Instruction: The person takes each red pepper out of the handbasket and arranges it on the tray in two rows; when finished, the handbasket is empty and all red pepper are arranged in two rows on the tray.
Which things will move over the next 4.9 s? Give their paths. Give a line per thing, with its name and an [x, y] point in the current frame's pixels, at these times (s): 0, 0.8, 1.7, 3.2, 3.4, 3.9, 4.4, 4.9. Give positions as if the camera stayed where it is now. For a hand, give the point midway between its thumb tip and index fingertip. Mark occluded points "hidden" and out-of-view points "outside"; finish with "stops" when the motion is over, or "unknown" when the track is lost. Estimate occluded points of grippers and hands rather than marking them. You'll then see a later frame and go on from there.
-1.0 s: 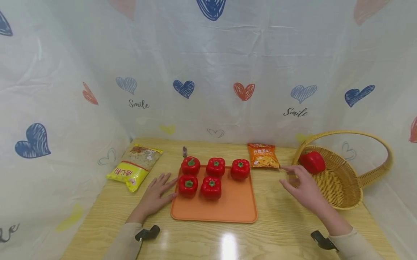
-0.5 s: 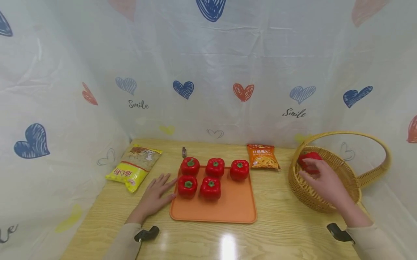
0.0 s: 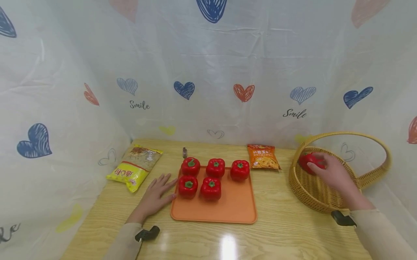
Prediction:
right hand: [311, 161] [314, 152] [307, 157] [312, 167] [312, 167] [312, 167] [314, 167] [315, 169]

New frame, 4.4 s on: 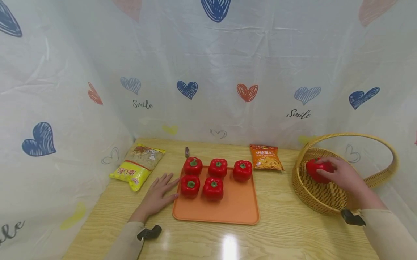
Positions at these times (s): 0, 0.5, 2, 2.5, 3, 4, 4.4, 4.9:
red bell pepper: [319, 170] [320, 172] [302, 175] [289, 178] [274, 182] [248, 188] [241, 189] [240, 189]
right hand: [317, 168] [318, 171] [304, 178] [291, 182] [277, 188] [249, 195] [242, 198] [241, 198]

